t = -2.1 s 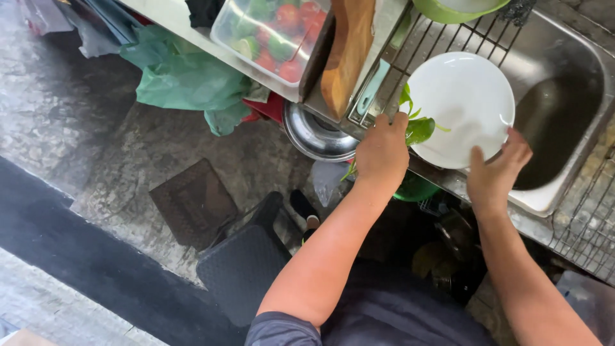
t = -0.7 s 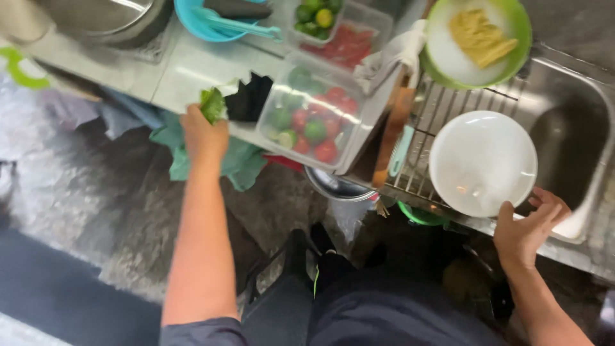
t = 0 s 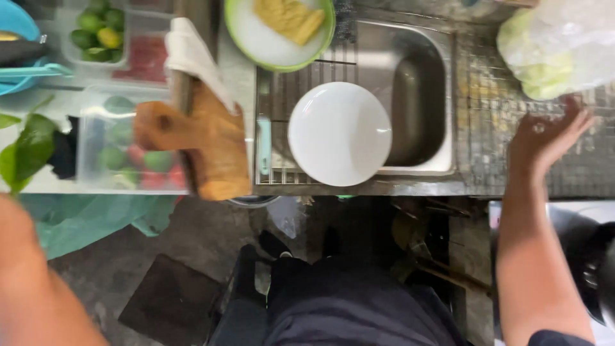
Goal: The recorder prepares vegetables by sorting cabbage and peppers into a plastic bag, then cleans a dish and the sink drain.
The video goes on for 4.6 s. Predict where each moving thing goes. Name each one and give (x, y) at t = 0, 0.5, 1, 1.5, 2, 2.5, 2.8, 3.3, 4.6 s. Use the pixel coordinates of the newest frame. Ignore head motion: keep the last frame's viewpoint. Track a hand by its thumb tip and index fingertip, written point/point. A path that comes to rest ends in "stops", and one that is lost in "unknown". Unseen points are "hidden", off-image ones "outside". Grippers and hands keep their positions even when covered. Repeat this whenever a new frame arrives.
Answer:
white plate: (339, 134) (339, 134) (339, 134) (366, 128) (358, 129) (346, 126) stops
wooden cutting board: (211, 144) (211, 144) (302, 117) (297, 121) (298, 113) (212, 211) (121, 252) (279, 184) outside
plastic bag of cabbage: (559, 46) (559, 46) (554, 57) (524, 56) stops
right hand: (551, 123)/(563, 97) (558, 82)/(589, 64) (538, 123)/(562, 105) (397, 130)/(401, 121) (389, 133)/(392, 125) (375, 135)/(388, 126) (347, 155)/(354, 139) (340, 211)/(331, 191) (20, 176)/(19, 126)

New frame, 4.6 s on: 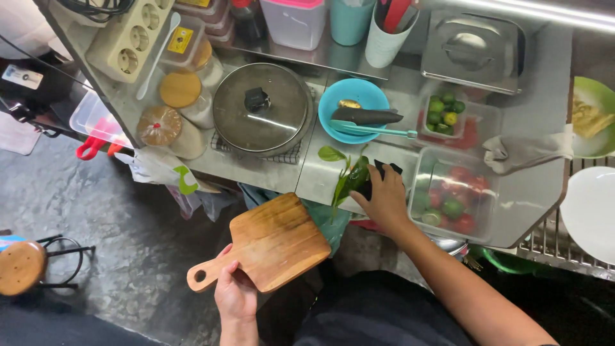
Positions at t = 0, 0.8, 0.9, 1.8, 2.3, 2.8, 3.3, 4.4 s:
bunch of green leaves: (353, 178) (349, 164) (342, 173) stops
wooden cutting board: (277, 242) (303, 195) (312, 187) (323, 179) stops
black cloth: (381, 175) (381, 175) (381, 175) (375, 178) (402, 228) (479, 255) (528, 279) (529, 172)
left hand: (236, 263)/(232, 244) (271, 210)/(275, 198) (283, 204)/(286, 194) (301, 218)/(292, 210) (400, 230)/(400, 214) (457, 268)/(460, 238) (503, 250)/(492, 255) (575, 219)/(578, 191)
right hand: (350, 198)/(365, 165) (351, 173)/(350, 161) (345, 180)/(343, 167) (387, 188)/(387, 175) (425, 229)/(419, 222) (525, 260)/(518, 256) outside outside

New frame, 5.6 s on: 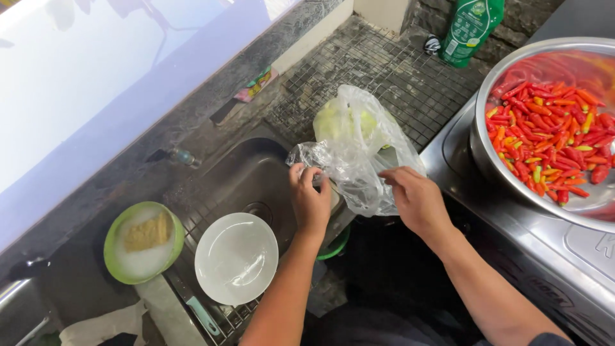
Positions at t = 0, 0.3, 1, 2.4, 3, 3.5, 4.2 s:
plastic bag of cabbage: (363, 146) (374, 141) (371, 145) (368, 156) (369, 153) (363, 160) (367, 159)
left hand: (327, 179)/(321, 174) (317, 178)/(309, 174) (321, 178)/(314, 176) (280, 180)/(280, 186) (273, 188)/(275, 191) (264, 198)/(268, 199) (275, 198)/(278, 200)
right hand: (398, 184)/(388, 172) (395, 158)/(387, 142) (367, 149)/(362, 137) (411, 167)/(398, 170) (382, 147)/(384, 142) (356, 142)/(358, 141) (371, 148)/(366, 140)

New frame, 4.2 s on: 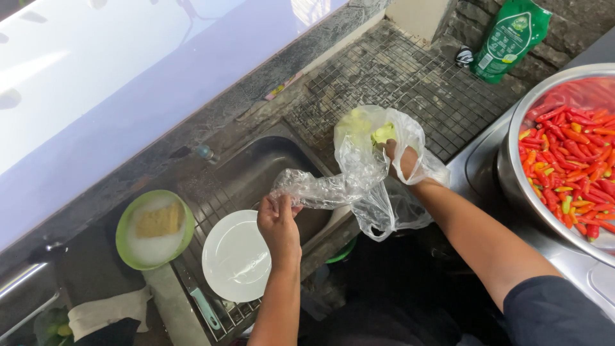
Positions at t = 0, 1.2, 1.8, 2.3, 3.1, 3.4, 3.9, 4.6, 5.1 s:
plastic bag of cabbage: (381, 163) (382, 163) (381, 163) (382, 159) (379, 162) (374, 160) (375, 162) (379, 159) (369, 158)
handful of pale cabbage leaves: hidden hidden hidden hidden (409, 182) (432, 201) (447, 209) (433, 198) (442, 200)
left hand: (285, 194)/(288, 197) (285, 198)/(289, 202) (290, 202)/(294, 206) (293, 202)/(296, 204) (297, 198)/(292, 188) (316, 192)/(318, 189) (350, 203)/(333, 184) (404, 193)/(398, 179) (345, 150)/(338, 151)
right hand: (387, 153)/(382, 144) (401, 163)/(394, 155) (391, 160)/(391, 150) (398, 156)/(398, 156) (417, 173)/(402, 164) (431, 187)/(416, 171) (443, 190)/(439, 188) (432, 183)/(450, 168) (440, 186)/(448, 174)

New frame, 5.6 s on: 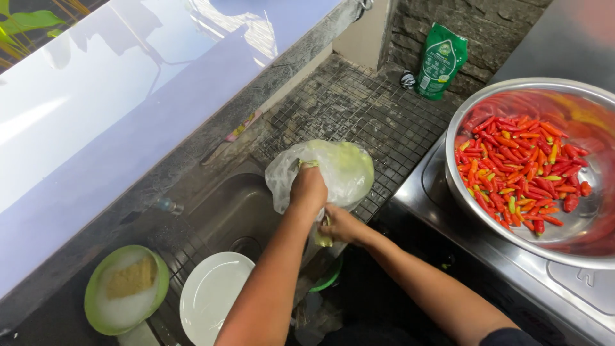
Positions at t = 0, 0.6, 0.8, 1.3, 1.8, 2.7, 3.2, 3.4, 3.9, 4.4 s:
plastic bag of cabbage: (322, 175) (357, 121) (338, 155) stops
handful of pale cabbage leaves: (324, 234) (363, 146) (360, 167) (266, 305) outside outside outside outside outside hidden
left hand: (319, 180)/(315, 172) (262, 314)/(254, 303) outside/(238, 345) outside outside outside outside outside outside outside
right hand: (319, 225)/(315, 204) (357, 138)/(386, 111) (355, 168)/(378, 132) (315, 212)/(316, 203) outside outside outside outside outside outside

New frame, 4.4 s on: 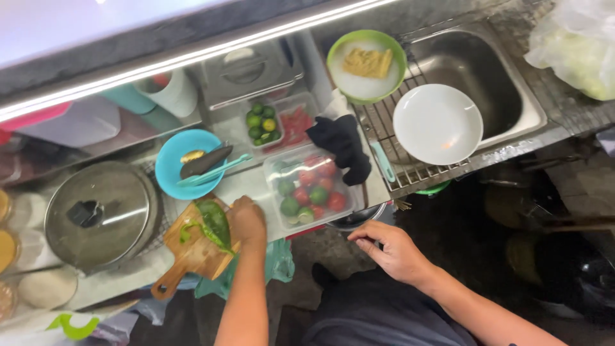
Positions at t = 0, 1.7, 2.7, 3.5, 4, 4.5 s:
handful of pale cabbage leaves: hidden (436, 65) (443, 75) (437, 132) (438, 138) (463, 132)
left hand: (251, 206)/(249, 202) (426, 45)/(426, 55) (441, 61)/(436, 63) (420, 120)/(415, 124) (411, 132)/(406, 136) (512, 125)/(468, 108)
right hand: (358, 243)/(352, 238) outside outside (468, 105)/(470, 97) (460, 150)/(471, 128) (484, 113)/(472, 117)

